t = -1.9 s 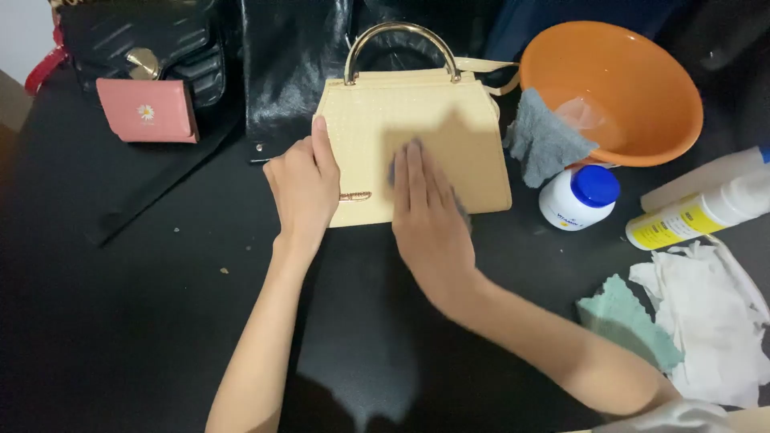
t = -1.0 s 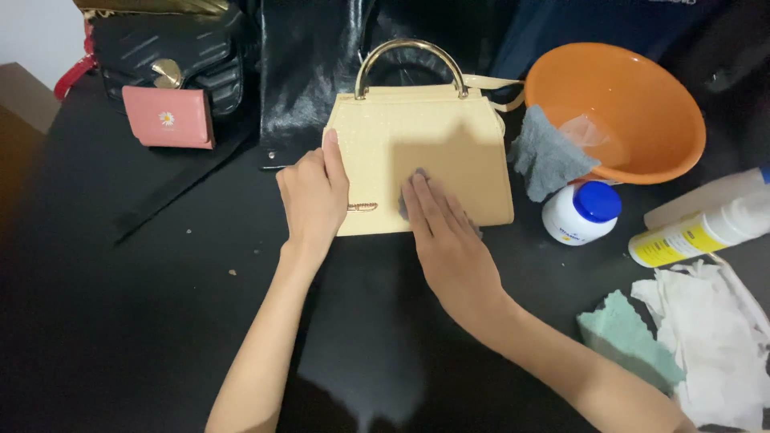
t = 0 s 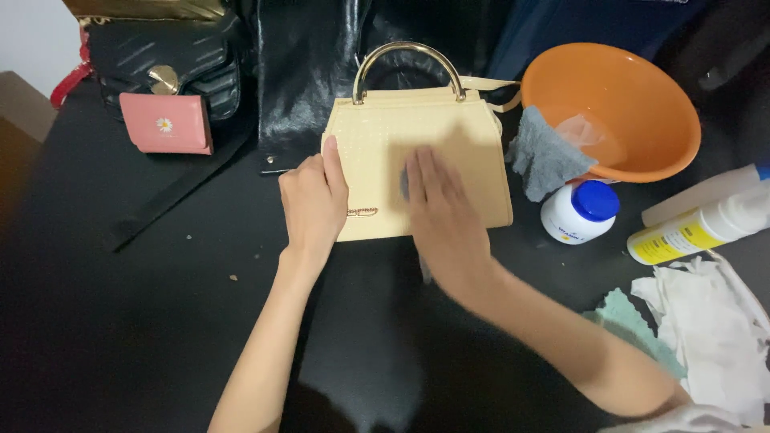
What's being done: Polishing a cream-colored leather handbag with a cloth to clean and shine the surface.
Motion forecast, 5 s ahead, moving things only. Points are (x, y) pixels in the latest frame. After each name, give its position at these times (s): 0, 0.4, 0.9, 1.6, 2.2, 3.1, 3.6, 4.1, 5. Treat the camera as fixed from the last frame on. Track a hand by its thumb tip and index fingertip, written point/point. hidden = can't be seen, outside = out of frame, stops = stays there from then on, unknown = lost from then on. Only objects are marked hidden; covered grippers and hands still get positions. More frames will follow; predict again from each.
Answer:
small grey polishing cloth with zigzag edges: (431, 216) (434, 196) (433, 189) (438, 210) (447, 221) (456, 205) (468, 202) (463, 130) (468, 141)
left hand: (333, 142)/(333, 188) (331, 137)/(333, 186) (337, 145)/(336, 193) (379, 154)/(342, 174) (377, 166)/(339, 171) stops
right hand: (422, 201)/(411, 162) (431, 182)/(410, 143) (419, 166)/(409, 125) (431, 194)/(411, 166) (439, 232)/(409, 216) (432, 211)/(402, 199) (431, 226)/(397, 237) (437, 138)/(417, 111) (437, 143)/(420, 111)

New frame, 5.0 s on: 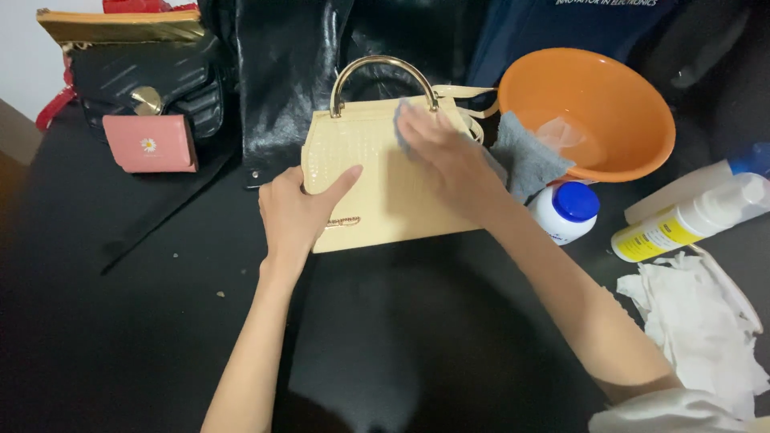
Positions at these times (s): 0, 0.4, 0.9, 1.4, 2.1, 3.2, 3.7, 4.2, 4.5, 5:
cream leather handbag with gold handles: (392, 173) (392, 173) (389, 169) (391, 166) (380, 174) stops
small grey polishing cloth with zigzag edges: (445, 149) (456, 217) (450, 152) (453, 206) (428, 240) (431, 179) (439, 154) (437, 204) (425, 143) (429, 194)
left hand: (356, 175)/(320, 188) (355, 171)/(326, 188) (352, 173)/(318, 181) (357, 161)/(307, 165) (335, 154)/(294, 154) (337, 160)/(296, 163) stops
right hand: (414, 152)/(397, 122) (442, 255)/(401, 242) (420, 137)/(405, 103) (427, 227)/(398, 208) (397, 261)/(365, 240) (404, 200)/(379, 175) (421, 162)/(398, 132) (418, 252)/(386, 237) (393, 155)/(378, 119) (415, 212)/(374, 216)

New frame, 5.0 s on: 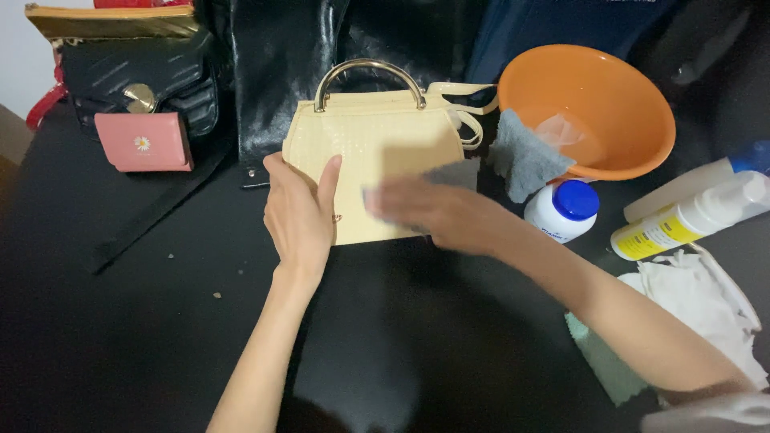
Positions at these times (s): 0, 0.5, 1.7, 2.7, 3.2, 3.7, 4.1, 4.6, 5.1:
small grey polishing cloth with zigzag edges: (428, 192) (427, 208) (438, 162) (429, 168) (443, 202) (436, 215) (431, 226) (429, 179) (450, 231)
right hand: (414, 211)/(373, 215) (390, 251)/(355, 227) (429, 160)/(388, 124) (404, 174)/(391, 126) (419, 213)/(401, 168) (411, 228)/(388, 197) (415, 235)/(390, 204) (390, 173)/(384, 132) (435, 238)/(416, 209)

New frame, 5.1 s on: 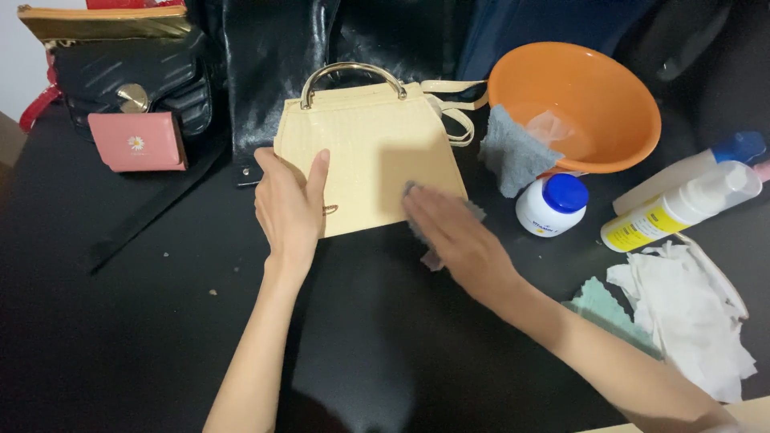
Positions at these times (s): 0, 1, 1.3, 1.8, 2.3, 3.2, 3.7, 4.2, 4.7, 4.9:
small grey polishing cloth with zigzag edges: (440, 224) (412, 220) (415, 181) (399, 229) (398, 185) (415, 183) (427, 181) (413, 233) (430, 151) (436, 180)
right hand: (426, 231)/(407, 202) (398, 235)/(393, 199) (402, 154)/(392, 118) (392, 229)/(376, 196) (391, 168)/(376, 132) (408, 167)/(394, 133) (410, 156)/(406, 119) (410, 240)/(398, 203) (419, 120)/(413, 82) (429, 169)/(426, 131)

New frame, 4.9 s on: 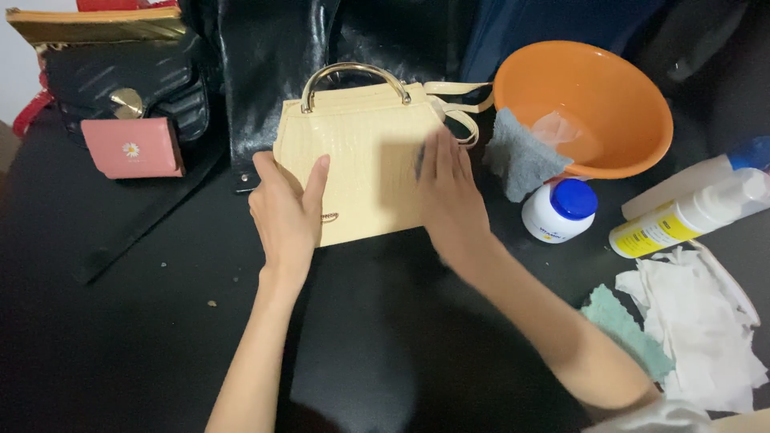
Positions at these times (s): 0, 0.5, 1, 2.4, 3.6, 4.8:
small grey polishing cloth with zigzag edges: (440, 186) (468, 240) (435, 177) (426, 127) (439, 202) (355, 192)
left hand: (323, 159)/(284, 168) (323, 159)/(286, 167) (325, 160)/(288, 167) (326, 162)/(287, 168) (327, 151)/(317, 170) (284, 161)/(308, 186)
right hand: (433, 175)/(430, 136) (488, 228)/(468, 187) (439, 203)/(420, 159) (437, 148)/(412, 105) (455, 230)/(424, 190) (373, 228)/(344, 189)

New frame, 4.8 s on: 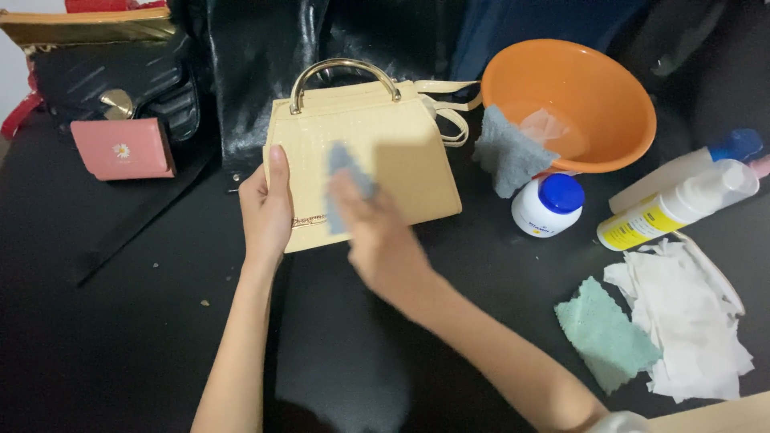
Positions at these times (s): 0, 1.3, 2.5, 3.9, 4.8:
cream leather handbag with gold handles: (359, 166) (358, 165) (357, 167) (350, 193) (347, 183)
small grey polishing cloth with zigzag edges: (346, 190) (301, 190) (423, 139) (455, 219) (441, 181)
left hand: (276, 160)/(301, 185) (245, 168)/(297, 185) (267, 168)/(301, 201) (293, 173)/(254, 154) (394, 157)/(391, 157)
right hand: (365, 226)/(335, 187) (333, 228)/(287, 180) (435, 177)/(419, 119) (459, 231)/(455, 210) (436, 184)/(433, 157)

